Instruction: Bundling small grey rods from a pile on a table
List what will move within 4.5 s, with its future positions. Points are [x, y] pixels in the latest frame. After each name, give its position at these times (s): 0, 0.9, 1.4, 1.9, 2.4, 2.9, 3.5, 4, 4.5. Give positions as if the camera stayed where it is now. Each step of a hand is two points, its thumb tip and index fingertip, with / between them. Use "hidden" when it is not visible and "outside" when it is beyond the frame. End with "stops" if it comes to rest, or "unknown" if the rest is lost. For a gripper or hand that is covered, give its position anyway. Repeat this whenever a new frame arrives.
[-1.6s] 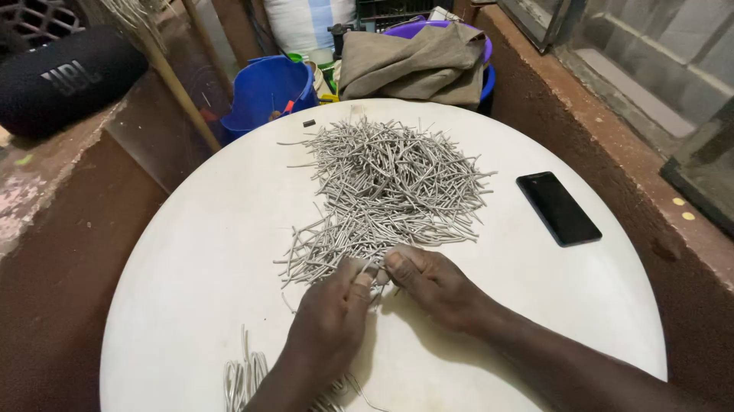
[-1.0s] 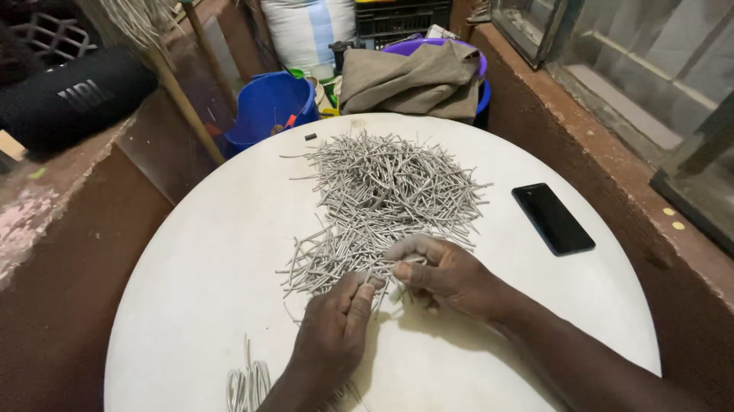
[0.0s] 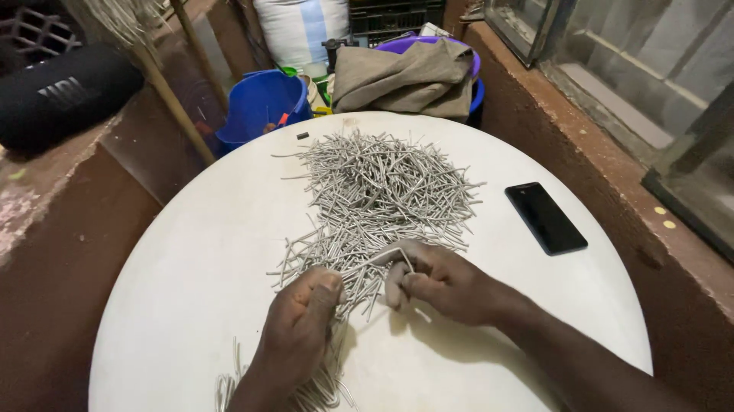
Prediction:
short bent grey rods: [373, 262] [377, 297] [370, 300] [373, 294] [387, 282] [383, 272] [373, 273] [382, 288] [377, 298]
left hand: [335, 277]/[343, 306] [365, 311]/[373, 290] [362, 307]/[366, 286] [358, 309]/[359, 294] [369, 302]/[378, 288] [383, 284]/[378, 257] [353, 273]/[363, 279] [365, 300]/[371, 286] [362, 291]/[369, 285]
right hand: [400, 277]/[376, 269] [378, 276]/[400, 316] [371, 288]/[393, 334] [377, 271]/[395, 317] [398, 244]/[413, 280] [389, 277]/[385, 299] [387, 262]/[390, 301] [397, 287]/[420, 306] [371, 310]/[386, 326]

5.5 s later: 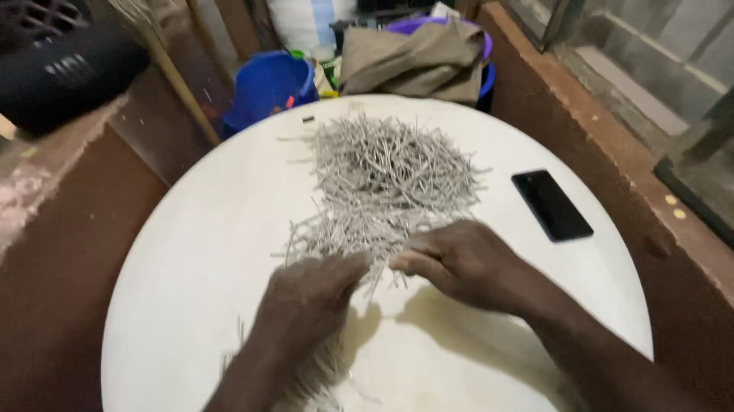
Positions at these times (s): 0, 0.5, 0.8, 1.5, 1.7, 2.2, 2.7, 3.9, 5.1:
looped bundle of grey rods: [331, 356] [331, 356] [325, 355] [310, 352] [319, 346] [316, 356] [356, 281] [383, 260] [409, 277]
left hand: [356, 277]/[367, 260] [364, 307]/[369, 285] [343, 244]/[339, 206] [233, 216]/[255, 204] [253, 221]/[269, 208] [275, 230]/[291, 221] [327, 254]/[343, 254] [355, 269]/[351, 272] [338, 264]/[343, 275]
right hand: [396, 262]/[427, 272] [387, 279]/[425, 287] [385, 235]/[378, 226] [323, 364]/[333, 369] [327, 381]/[341, 353] [319, 372]/[326, 354] [358, 301]/[353, 266] [380, 274]/[394, 279] [413, 297]/[404, 282]

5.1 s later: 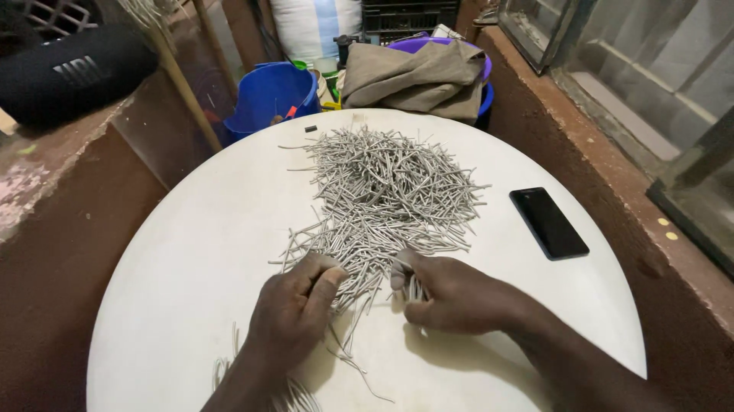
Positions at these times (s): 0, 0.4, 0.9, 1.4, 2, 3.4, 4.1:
looped bundle of grey rods: [408, 288] [393, 260] [348, 306] [387, 255] [377, 250] [391, 274] [392, 273]
left hand: [337, 272]/[341, 284] [322, 262]/[338, 257] [308, 269]/[326, 267] [350, 280]/[352, 258] [344, 270]/[346, 259] [367, 276]/[361, 230] [342, 275]/[341, 282]
right hand: [411, 309]/[402, 293] [388, 261]/[381, 262] [374, 274]/[350, 332] [413, 241]/[432, 280] [402, 250]/[417, 255] [381, 291]/[382, 274] [409, 280]/[419, 281]

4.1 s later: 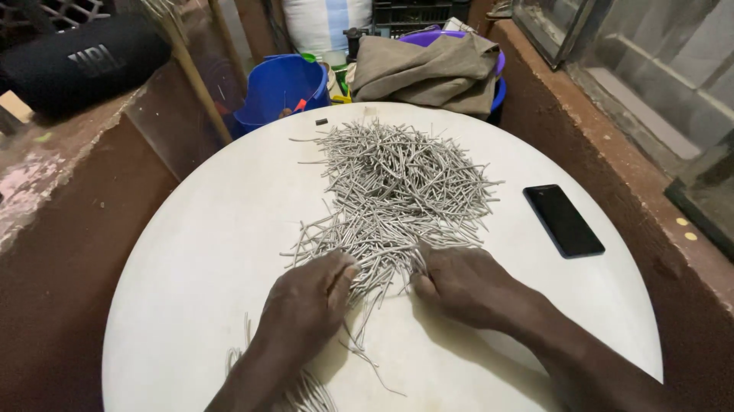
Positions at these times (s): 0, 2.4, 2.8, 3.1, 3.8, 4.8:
looped bundle of grey rods: [404, 270] [402, 269] [405, 258] [396, 250] [408, 278] [399, 271]
left hand: [354, 271]/[352, 279] [388, 288]/[388, 286] [371, 260]/[375, 233] [368, 260]/[376, 259] [364, 268]/[370, 266] [375, 283]/[386, 298]
right hand: [421, 278]/[430, 279] [410, 230]/[422, 273] [392, 267]/[387, 266] [392, 264]/[389, 254] [412, 301]/[416, 308] [413, 261]/[441, 283]

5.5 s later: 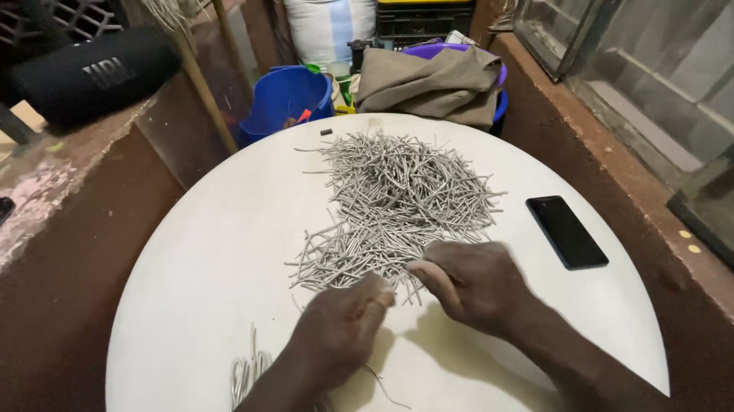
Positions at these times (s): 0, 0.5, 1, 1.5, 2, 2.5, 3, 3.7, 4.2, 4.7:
looped bundle of grey rods: [400, 278] [387, 269] [375, 273] [373, 267] [376, 272] [415, 267] [400, 261] [414, 293] [392, 279] [394, 278]
left hand: [382, 292]/[377, 312] [372, 286]/[374, 288] [359, 277]/[358, 290] [359, 273]/[362, 279] [367, 279]/[365, 306] [377, 275]/[367, 232] [368, 272]/[374, 279] [380, 287]/[387, 266] [382, 280]/[397, 309] [376, 289]/[375, 333]
right hand: [413, 268]/[430, 286] [402, 260]/[419, 291] [388, 299]/[392, 286] [382, 269]/[394, 308] [385, 272]/[405, 315] [402, 279]/[408, 280] [404, 268]/[392, 263] [424, 306]/[425, 330] [409, 256]/[394, 268] [395, 282]/[395, 296]

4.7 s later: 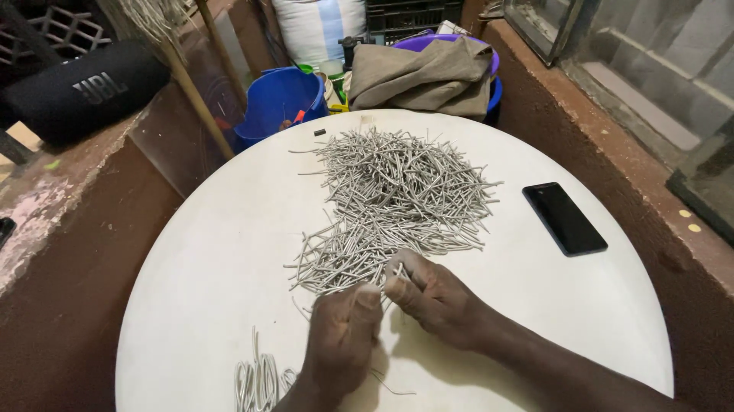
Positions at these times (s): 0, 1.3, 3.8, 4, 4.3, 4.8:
looped bundle of grey rods: [390, 280] [385, 293] [402, 288] stops
left hand: [371, 293]/[374, 336] [372, 292]/[386, 313] [375, 291]/[376, 306] [375, 296]/[375, 315] [374, 289]/[380, 307] [372, 286]/[372, 307]
right hand: [390, 285]/[393, 299] [395, 277]/[397, 308] [382, 295]/[422, 282] [397, 284]/[411, 288] [387, 296]/[422, 281] [387, 290]/[418, 276]

